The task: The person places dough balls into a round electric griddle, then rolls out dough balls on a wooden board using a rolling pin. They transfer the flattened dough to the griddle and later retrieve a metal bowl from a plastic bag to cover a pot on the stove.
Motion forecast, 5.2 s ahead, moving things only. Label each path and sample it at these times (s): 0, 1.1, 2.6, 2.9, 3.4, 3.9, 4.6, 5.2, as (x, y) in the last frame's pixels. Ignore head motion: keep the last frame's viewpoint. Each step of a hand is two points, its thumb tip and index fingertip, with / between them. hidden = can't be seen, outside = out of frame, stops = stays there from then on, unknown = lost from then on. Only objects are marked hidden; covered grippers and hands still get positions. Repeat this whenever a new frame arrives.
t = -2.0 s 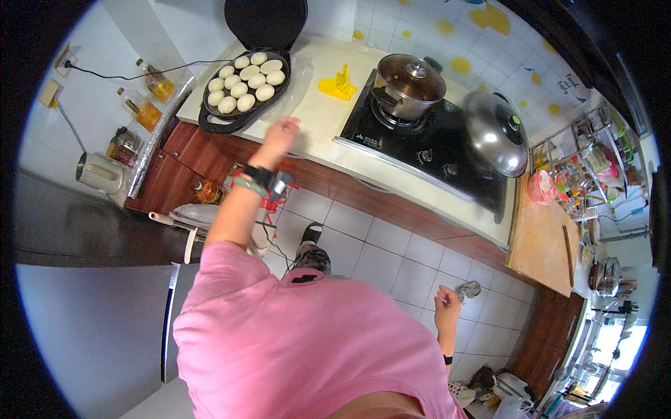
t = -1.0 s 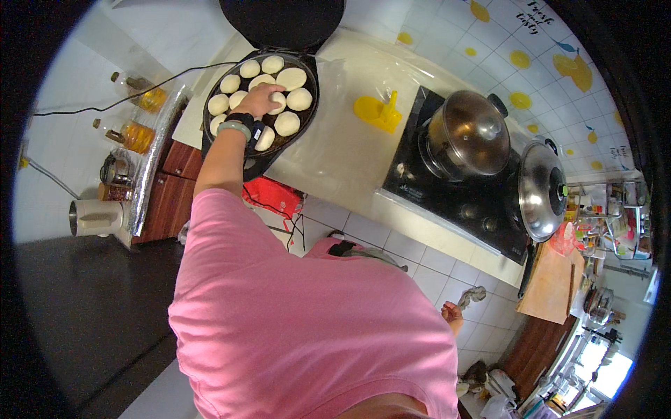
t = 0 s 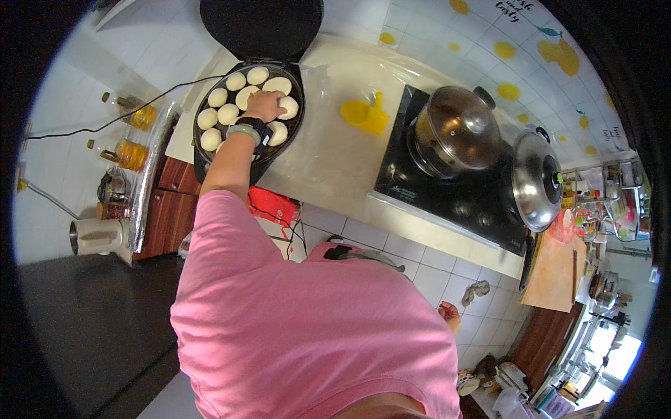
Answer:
left hand: (283, 112)/(283, 98) (400, 169)/(403, 156) (512, 309)/(515, 301) (516, 314)/(519, 307) (511, 346)/(512, 345) (460, 405)/(460, 406) outside (366, 417)/(359, 413)
right hand: (439, 308)/(441, 304) (428, 357)/(434, 350) (479, 391)/(480, 390) (481, 391)/(483, 390) (433, 417)/(436, 416) outside (356, 392)/(355, 396) (463, 350)/(464, 346)

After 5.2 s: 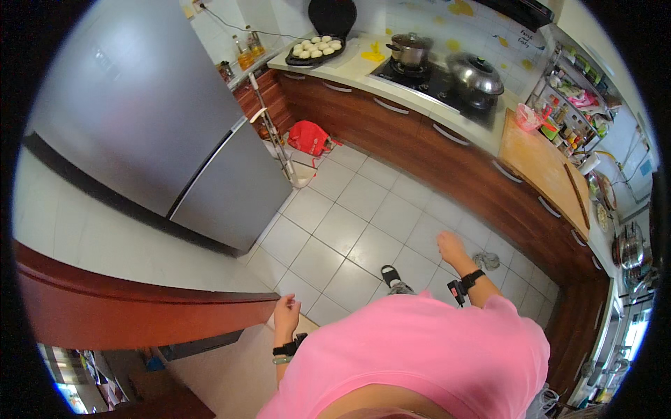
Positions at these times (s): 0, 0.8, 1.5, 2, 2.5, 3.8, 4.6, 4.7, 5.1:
left hand: (297, 303)/(291, 296) (294, 292)/(284, 285) (259, 376)/(252, 377) (272, 410)/(271, 415) outside outside unknown
right hand: (438, 240)/(441, 242) (432, 205)/(433, 208) (304, 240)/(298, 243) (273, 280)/(277, 277) (215, 357)/(217, 352) outside outside outside unknown

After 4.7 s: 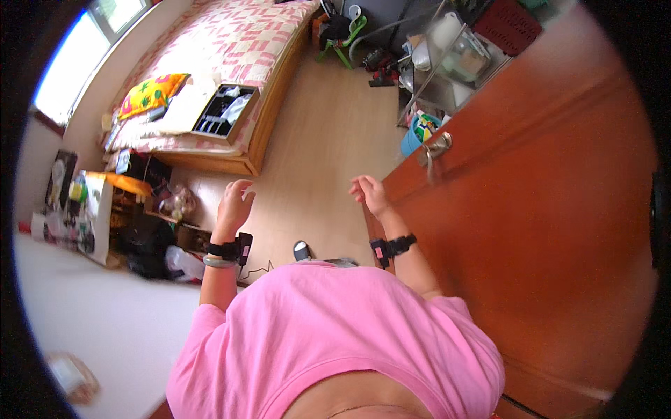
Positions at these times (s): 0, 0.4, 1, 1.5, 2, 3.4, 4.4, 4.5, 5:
steel lid with red knob: hidden (409, 80) (409, 80) (409, 80) (409, 80) (399, 77) (274, 53) (252, 70) (298, 170)
white plastic bag with red print: hidden (408, 80) (408, 80) (408, 80) (410, 102) (398, 91) (272, 61) (251, 77) (281, 196)
left hand: (251, 193)/(248, 184) (259, 117)/(259, 111) (269, 76)/(268, 74) (276, 73)/(275, 74) (298, 73)/(298, 73) (310, 78)/(310, 79) (300, 101)/(284, 100) (296, 112)/(275, 110) (324, 215)/(314, 226)
right hand: (360, 177)/(351, 182) (362, 88)/(355, 91) (399, 86)/(395, 85) (402, 98)/(401, 102) (408, 121)/(405, 119) (395, 112)/(396, 111) (315, 40)/(308, 42) (285, 51)/(273, 55) (245, 192)/(248, 205)

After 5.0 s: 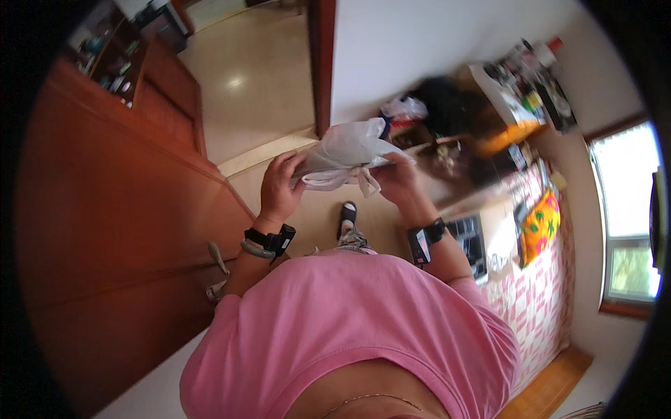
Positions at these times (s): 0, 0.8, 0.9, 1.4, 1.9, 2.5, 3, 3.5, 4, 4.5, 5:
steel lid with red knob: (338, 163) (196, 62) (190, 51) (198, 7) outside outside outside outside outside outside outside
white plastic bag with red print: (344, 155) (197, 61) (189, 50) (195, 9) outside outside outside outside outside outside outside
left hand: (300, 178)/(301, 154) (184, 98)/(180, 90) (178, 86)/(176, 77) (185, 33)/(187, 25) outside outside outside outside outside outside outside
right hand: (383, 154)/(373, 146) (221, 50)/(212, 49) (214, 42)/(207, 42) (215, 12)/(216, 7) outside outside outside outside outside outside outside

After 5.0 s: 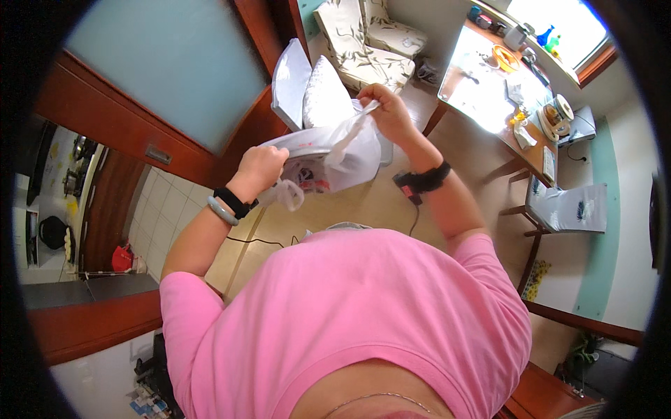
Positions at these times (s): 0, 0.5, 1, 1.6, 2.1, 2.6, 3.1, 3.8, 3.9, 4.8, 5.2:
steel lid with red knob: (315, 162) (279, 128) (232, 123) (233, 126) (214, 167) (206, 211) (212, 252) (189, 253) (181, 255) (118, 206) (105, 189)
white plastic bag with red print: (327, 155) (288, 149) (285, 149) (294, 129) (373, 104) (380, 56) (375, 120) (374, 122) (374, 122) hidden hidden
left hand: (276, 162)/(275, 160) (203, 139)/(204, 130) (165, 171)/(166, 165) (176, 170)/(179, 165) (165, 199)/(158, 207) (174, 260)/(171, 264) (178, 296)/(178, 302) (175, 306)/(173, 311) (173, 311)/(173, 316) (123, 270)/(116, 272) (96, 221)/(89, 220)
right hand: (362, 106)/(360, 98) (366, 169)/(363, 138) (370, 134)/(372, 133) (362, 144)/(363, 143) (446, 77)/(441, 81) (393, 66)/(397, 65) (377, 166)/(377, 166) (369, 169)/(370, 170) (352, 181)/(351, 182) (142, 189)/(139, 193) (123, 176)/(121, 178)

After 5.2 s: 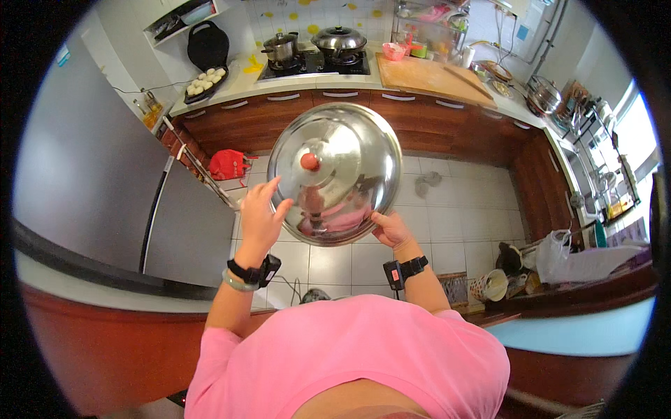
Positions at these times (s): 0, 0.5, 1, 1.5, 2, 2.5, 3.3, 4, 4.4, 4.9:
steel lid with red knob: (333, 174) (329, 110) (291, 76) (247, 87) (228, 110) (236, 87) (229, 75) (221, 99) (214, 104) (203, 108)
domed wok lid with green knob: (339, 39) (339, 39) (339, 39) (335, 53) (340, 46) (313, 18) (257, 37) (240, 69) stops
left hand: (284, 202)/(274, 181) (310, 115)/(303, 106) (279, 89)/(276, 78) (241, 96)/(235, 93) (232, 117)/(227, 117) (237, 93)/(236, 91) (228, 79)/(231, 75) (223, 95)/(230, 89) (227, 91)/(234, 87) (234, 92)/(241, 90)
right hand: (371, 212)/(365, 204) (361, 137)/(355, 134) (357, 69)/(355, 68) (335, 42)/(335, 36) (342, 33)/(341, 29) (318, 9)/(313, 10) (260, 22)/(256, 24) (252, 45)/(248, 43) stops

